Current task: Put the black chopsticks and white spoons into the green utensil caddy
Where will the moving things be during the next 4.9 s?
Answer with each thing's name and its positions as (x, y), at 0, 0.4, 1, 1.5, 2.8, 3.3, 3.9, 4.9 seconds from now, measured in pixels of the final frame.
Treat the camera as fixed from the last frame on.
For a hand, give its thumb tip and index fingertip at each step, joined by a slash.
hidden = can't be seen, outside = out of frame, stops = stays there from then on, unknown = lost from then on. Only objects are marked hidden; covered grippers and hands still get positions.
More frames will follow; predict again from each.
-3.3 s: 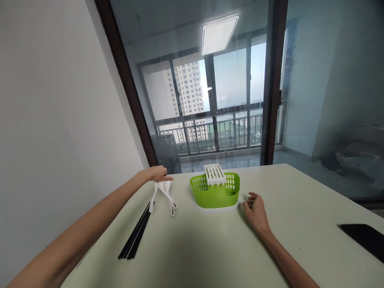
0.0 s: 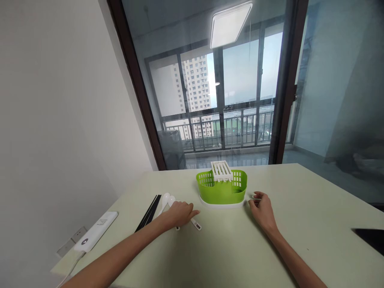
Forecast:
green utensil caddy: (221, 186) (221, 186) (220, 182) (181, 177) (170, 177) stops
white spoon: (192, 220) (174, 222) (177, 216) stops
pair of black chopsticks: (146, 214) (146, 214) (146, 214) (146, 214) (146, 214) (136, 225) (137, 227) (143, 217)
pair of black chopsticks: (149, 214) (149, 214) (149, 214) (149, 214) (149, 214) (136, 227) (135, 229) (143, 218)
pair of black chopsticks: (152, 214) (152, 214) (152, 214) (152, 214) (152, 214) (139, 227) (137, 229) (145, 219)
left hand: (198, 212)/(189, 213) (191, 206)/(182, 208) (234, 186)/(227, 171) (176, 173)/(176, 165) (140, 234)/(136, 230) (148, 240)/(140, 227) (145, 236)/(139, 227) (145, 225)/(144, 219)
right hand: (249, 200)/(255, 194) (249, 200)/(254, 193) (250, 201)/(255, 194) (250, 200)/(255, 194) (261, 246)/(258, 237) (261, 246)/(258, 239) (261, 246)/(259, 239) (256, 240)/(253, 236)

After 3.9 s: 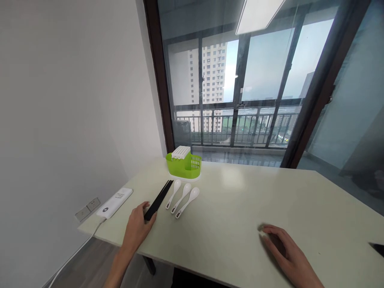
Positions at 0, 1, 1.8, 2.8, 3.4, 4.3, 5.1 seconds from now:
white spoon: (174, 192) (174, 192) (174, 192) (174, 192) (174, 192) (174, 192) (177, 184)
white spoon: (182, 197) (182, 197) (182, 197) (182, 197) (182, 197) (182, 197) (186, 188)
pair of black chopsticks: (157, 201) (158, 195) (159, 192) (157, 187) (190, 193) (214, 205) (206, 211)
pair of black chopsticks: (159, 202) (160, 195) (161, 193) (158, 187) (192, 194) (215, 206) (208, 216)
pair of black chopsticks: (161, 202) (162, 196) (163, 194) (160, 188) (193, 195) (218, 206) (221, 219)
left hand: (155, 212)/(149, 203) (155, 203)/(154, 197) (155, 199)/(154, 194) (151, 196)/(151, 193) (185, 201)/(183, 202) (208, 216)/(207, 211) (183, 189)/(174, 187)
right hand: (266, 238)/(264, 232) (262, 232)/(259, 228) (261, 231)/(258, 227) (261, 231)/(258, 228) (263, 233)/(259, 229) stops

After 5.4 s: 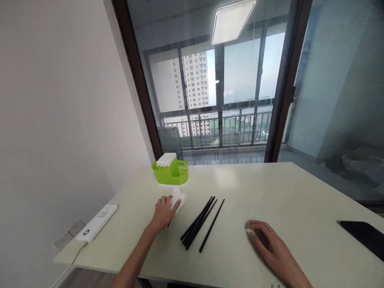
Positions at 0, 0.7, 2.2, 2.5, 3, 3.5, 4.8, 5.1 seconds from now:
green utensil caddy: (170, 172) (170, 172) (175, 170) (174, 170) (226, 175) (231, 177) stops
white spoon: (175, 195) (180, 200) (243, 212) (240, 216) (240, 219) (240, 221) stops
white spoon: (177, 198) (181, 201) (245, 212) (243, 216) (243, 219) (242, 221) (250, 224) (250, 224)
white spoon: (178, 207) (182, 202) (246, 214) (244, 217) (245, 220) (244, 222) (253, 224) (253, 224)
left hand: (178, 202)/(173, 197) (176, 208)/(177, 207) (171, 159)/(168, 154) (171, 161)/(170, 156) (232, 172)/(229, 161) (220, 172)/(218, 159) (207, 216)/(199, 217) (205, 219)/(199, 219)
right hand: (252, 234)/(249, 230) (251, 235)/(249, 230) (241, 190)/(237, 191) (238, 193)/(234, 194) (238, 197)/(234, 197) (237, 198)/(232, 198) (259, 201)/(257, 201) (260, 204)/(258, 204)

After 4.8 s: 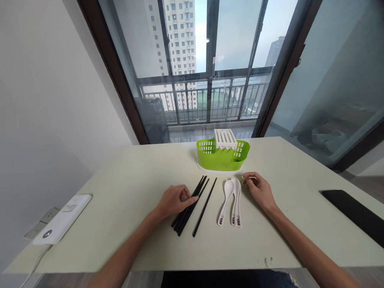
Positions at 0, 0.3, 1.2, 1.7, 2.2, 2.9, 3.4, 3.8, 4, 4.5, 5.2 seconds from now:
pair of black chopsticks: (189, 202) (187, 202) (158, 175) (161, 153) (179, 158) (165, 155) (134, 77) (184, 124) (192, 130) (183, 136) (183, 136)
left hand: (196, 198)/(187, 199) (194, 201)/(187, 200) (153, 185)/(152, 191) (160, 162)/(158, 165) (180, 173)/(182, 174) (184, 181)/(188, 185) (173, 176)/(180, 180) (174, 176)/(179, 182) (174, 176)/(179, 182) (174, 176)/(178, 182) (183, 184)/(181, 190)

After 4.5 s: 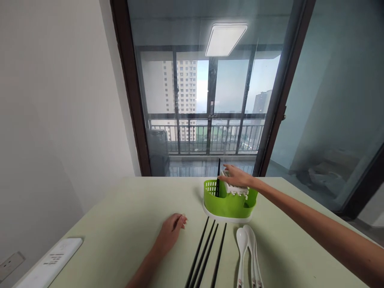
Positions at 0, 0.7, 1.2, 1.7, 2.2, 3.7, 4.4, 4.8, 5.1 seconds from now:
pair of black chopsticks: (200, 253) (200, 253) (194, 266) (184, 242) (205, 226) (199, 221) (213, 190) (209, 192) (216, 187)
left hand: (184, 216)/(187, 225) (193, 228)/(190, 236) (192, 229)/(190, 236) (191, 222)/(190, 234) (199, 232)/(206, 243) (204, 237)/(208, 241) (204, 240)/(204, 243) (205, 242)/(204, 245) (204, 239)/(203, 247)
right hand: (219, 175)/(223, 165) (217, 245)/(220, 249) (204, 237)/(206, 239) (199, 231)/(198, 230) (214, 217)/(221, 216) (195, 197)/(209, 200) (216, 154)/(226, 159) (212, 167)/(219, 174) (216, 160)/(216, 155)

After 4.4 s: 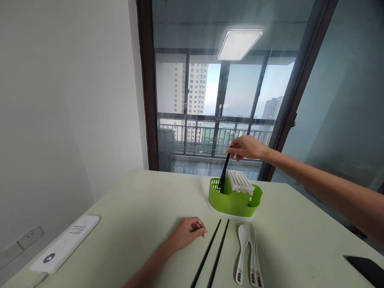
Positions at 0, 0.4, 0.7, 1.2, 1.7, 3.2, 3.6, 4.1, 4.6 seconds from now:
pair of black chopsticks: (225, 170) (218, 177) (226, 172) stops
pair of black chopsticks: (212, 253) (212, 253) (212, 253) (210, 258) (210, 259) (208, 219) (205, 215) (205, 213) (228, 151)
left hand: (206, 230)/(206, 233) (207, 232)/(205, 235) (206, 229)/(205, 236) (204, 224)/(204, 234) (204, 223)/(202, 233) (209, 228)/(211, 231) (207, 231)/(209, 233) (207, 231)/(209, 231) (204, 222)/(205, 226)
right hand: (223, 151)/(232, 157) (218, 164)/(224, 171) (222, 158)/(222, 154) (224, 228)/(225, 231) (226, 237)/(223, 240) (211, 211)/(211, 207) (203, 205)/(203, 204) (205, 198)/(208, 200) (232, 137)/(236, 141)

